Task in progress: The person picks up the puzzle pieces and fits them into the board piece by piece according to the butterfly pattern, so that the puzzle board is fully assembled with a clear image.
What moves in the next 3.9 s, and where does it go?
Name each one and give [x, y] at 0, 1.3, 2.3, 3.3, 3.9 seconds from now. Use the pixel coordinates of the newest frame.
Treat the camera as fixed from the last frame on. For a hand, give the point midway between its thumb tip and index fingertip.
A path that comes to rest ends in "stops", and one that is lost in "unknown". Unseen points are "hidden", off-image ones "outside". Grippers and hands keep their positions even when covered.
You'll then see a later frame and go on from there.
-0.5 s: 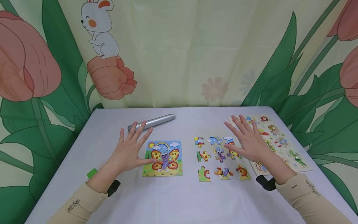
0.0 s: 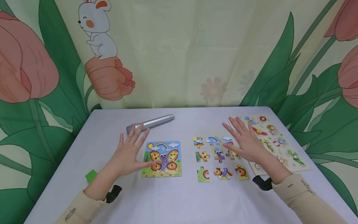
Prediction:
sun puzzle piece: [198, 141] [198, 141] [197, 141] [186, 143] [168, 147]
left hand: [153, 147] [152, 158] [154, 163] stops

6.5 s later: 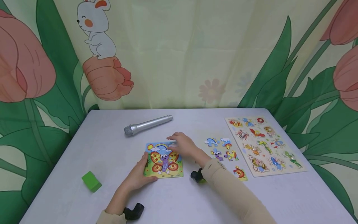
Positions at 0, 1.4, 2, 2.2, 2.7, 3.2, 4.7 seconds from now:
rainbow puzzle piece: [211, 142] [211, 142] [211, 142] [210, 142] [208, 140] [196, 141] [161, 147]
right hand: [169, 144] [212, 140] [216, 142] [216, 142] [213, 140] [201, 141] [166, 149]

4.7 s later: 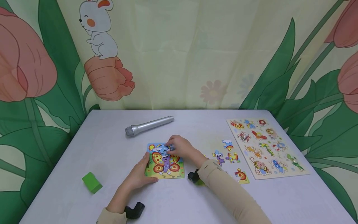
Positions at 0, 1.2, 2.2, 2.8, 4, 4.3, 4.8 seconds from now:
right hand: [167, 151] [166, 152] [168, 146] [182, 140] [225, 141] [229, 143] [232, 144]

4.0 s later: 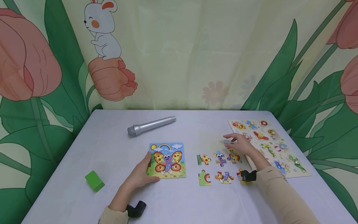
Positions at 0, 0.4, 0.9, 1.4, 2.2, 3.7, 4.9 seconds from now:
cloud puzzle piece: [229, 144] [229, 144] [230, 145] [230, 145] [215, 145] [177, 149] [177, 148]
right hand: [227, 141] [231, 144] [233, 145] [233, 145] [218, 146] [179, 151] [178, 152]

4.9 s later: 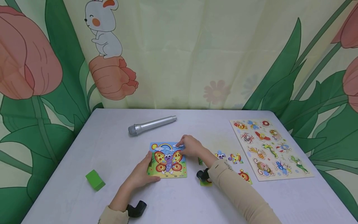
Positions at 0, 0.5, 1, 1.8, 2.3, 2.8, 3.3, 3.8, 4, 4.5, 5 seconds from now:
tree and wing puzzle piece: [200, 162] [200, 162] [200, 162] [200, 162] [205, 160] [205, 159] [196, 157] [177, 157] [170, 158] [159, 158] [158, 157]
right hand: [179, 152] [180, 150] [189, 149] [205, 158] [207, 162] [207, 161] [198, 160] [180, 159] [173, 160] [162, 160] [160, 160]

